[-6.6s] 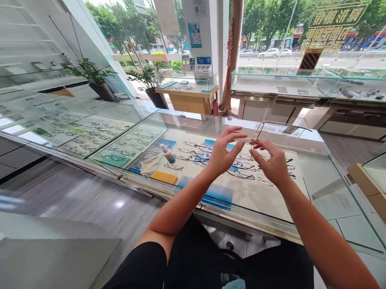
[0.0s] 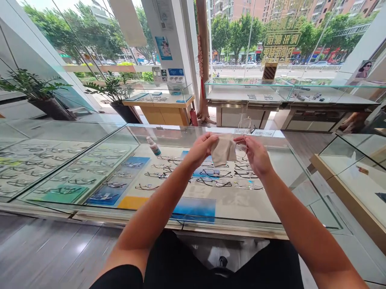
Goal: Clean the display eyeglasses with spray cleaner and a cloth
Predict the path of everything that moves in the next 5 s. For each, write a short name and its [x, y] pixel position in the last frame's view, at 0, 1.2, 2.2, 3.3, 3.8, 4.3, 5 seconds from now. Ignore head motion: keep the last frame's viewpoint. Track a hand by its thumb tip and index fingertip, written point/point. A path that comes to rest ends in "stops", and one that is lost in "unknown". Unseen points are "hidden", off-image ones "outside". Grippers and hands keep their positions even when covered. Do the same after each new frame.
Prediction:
thin metal-framed eyeglasses: [244, 134] [235, 142] [235, 142] [234, 142] [236, 143] [232, 144] [230, 147]
beige cleaning cloth: [223, 149] [227, 160] [229, 160] [230, 162] [229, 162] [224, 148] [223, 149]
left hand: [222, 135]/[211, 143] [229, 150]/[226, 156] [237, 159]/[237, 155] [237, 162]/[235, 161] [229, 149]/[228, 162] [219, 141]/[225, 150] [222, 145]/[225, 154]
right hand: [245, 137]/[236, 140] [235, 147]/[229, 146] [234, 148]/[226, 147] [234, 146]/[225, 149] [234, 147]/[226, 150] [235, 147]/[226, 152] [232, 152]/[225, 159]

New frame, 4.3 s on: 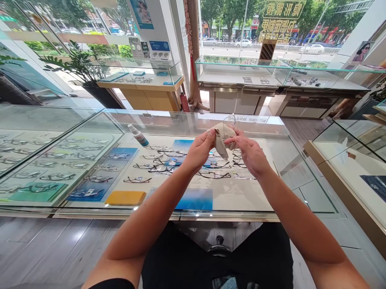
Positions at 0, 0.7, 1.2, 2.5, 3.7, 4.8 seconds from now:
thin metal-framed eyeglasses: [231, 132] [229, 135] [226, 138] [221, 147] [222, 146] [230, 136]
beige cleaning cloth: [223, 137] [222, 139] [220, 139] [218, 143] [219, 147] [220, 132]
left hand: [216, 129]/[223, 139] [220, 134]/[223, 143] [227, 143]/[227, 141] [221, 131]/[218, 144] [219, 131]/[217, 143] [218, 131]/[227, 123]
right hand: [235, 136]/[225, 142] [231, 141]/[223, 150] [229, 145]/[222, 153] [218, 153]/[213, 162] [221, 151]/[215, 162] [229, 140]/[227, 146]

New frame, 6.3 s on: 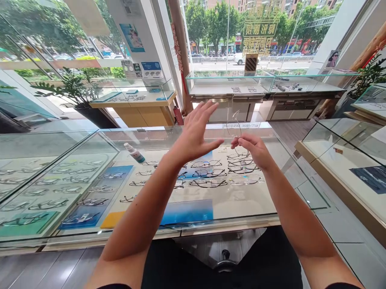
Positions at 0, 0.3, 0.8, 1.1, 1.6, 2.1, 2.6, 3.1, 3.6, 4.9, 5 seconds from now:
thin metal-framed eyeglasses: [235, 135] [239, 134] [228, 132] [203, 109] [204, 95] [215, 99] [216, 103] [218, 100] [219, 93] [208, 94] [206, 93]
left hand: [226, 143]/[218, 106] [237, 146]/[245, 113] [223, 143]/[224, 117] [201, 129]/[188, 99] [193, 108]/[173, 85] [210, 117]/[194, 92] [210, 121]/[200, 98] [212, 118]/[196, 90] [208, 107]/[181, 79] [203, 101]/[172, 85] [200, 100]/[170, 85]
right hand: [238, 139]/[233, 145] [244, 142]/[238, 151] [231, 139]/[229, 154] [227, 85]/[228, 115] [226, 121]/[234, 80] [232, 117]/[235, 92] [231, 119]/[233, 95] [233, 114]/[234, 89] [235, 107]/[240, 74] [226, 105]/[238, 79] [225, 107]/[235, 79]

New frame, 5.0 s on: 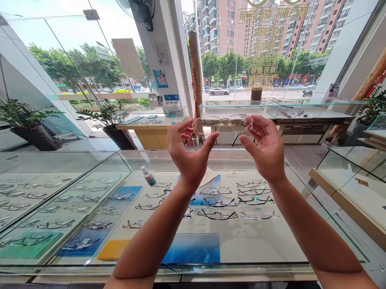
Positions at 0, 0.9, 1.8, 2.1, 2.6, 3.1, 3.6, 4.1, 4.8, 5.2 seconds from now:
left hand: [218, 133]/[195, 121] [213, 130]/[195, 119] [219, 136]/[196, 121] [218, 136]/[197, 120] [218, 137]/[200, 119] [218, 138]/[201, 120] [220, 137]/[204, 123] [219, 137]/[197, 123] stops
right hand: [240, 138]/[248, 116] [241, 138]/[249, 113] [258, 124]/[251, 120] [259, 125]/[256, 122] [258, 130]/[259, 128] [258, 131]/[259, 129] [261, 126]/[261, 128] [258, 125]/[256, 123] stops

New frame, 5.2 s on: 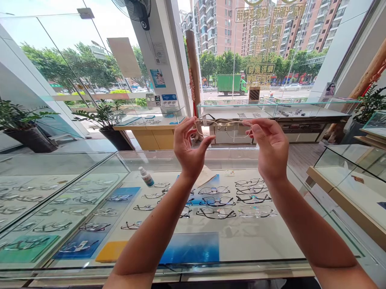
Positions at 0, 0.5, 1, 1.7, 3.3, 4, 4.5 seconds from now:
thin metal-framed eyeglasses: [223, 127] [224, 128] [223, 130] [228, 138] [224, 190] [199, 234] [212, 233]
left hand: [214, 137]/[194, 120] [217, 139]/[197, 120] [216, 136]/[198, 118] [222, 142]/[215, 120] [220, 186]/[216, 189] [196, 230]/[196, 234] [210, 222]/[210, 223]
right hand: [252, 126]/[250, 123] [252, 125]/[252, 123] [249, 128]/[247, 127] [239, 135]/[237, 137] [269, 133]/[266, 146] unknown

